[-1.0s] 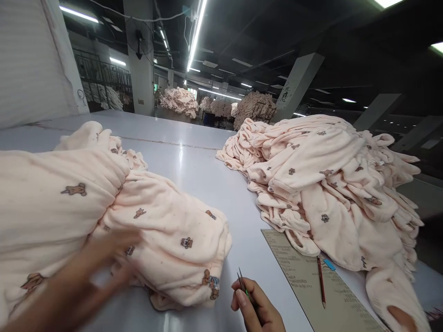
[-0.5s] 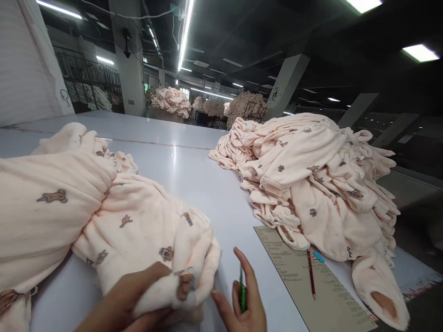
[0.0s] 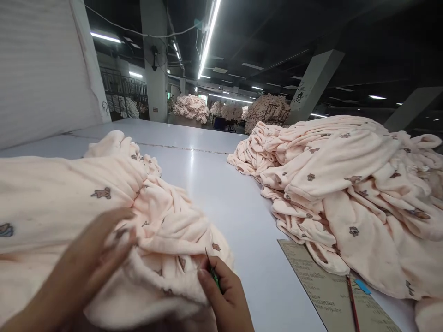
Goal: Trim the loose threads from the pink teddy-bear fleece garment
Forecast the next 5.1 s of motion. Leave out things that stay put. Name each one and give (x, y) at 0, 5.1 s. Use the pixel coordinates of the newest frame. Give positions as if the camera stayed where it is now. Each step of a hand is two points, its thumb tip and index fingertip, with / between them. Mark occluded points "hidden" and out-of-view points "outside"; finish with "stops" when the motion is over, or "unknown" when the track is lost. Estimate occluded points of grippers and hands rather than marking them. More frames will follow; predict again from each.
right hand: (202, 270)/(201, 283) (208, 269)/(217, 285)

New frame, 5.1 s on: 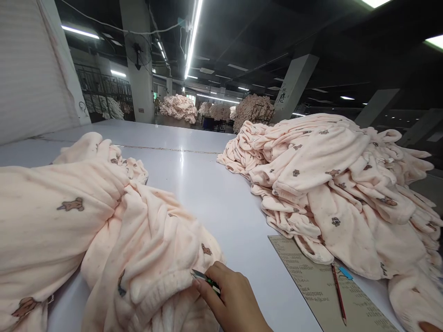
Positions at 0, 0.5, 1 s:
pink teddy-bear fleece garment: (152, 272) (153, 267) (143, 243)
green thread snips: (209, 282) (214, 290) (203, 299)
right hand: (196, 279)/(207, 295) (197, 293)/(204, 299) (182, 300)/(184, 285)

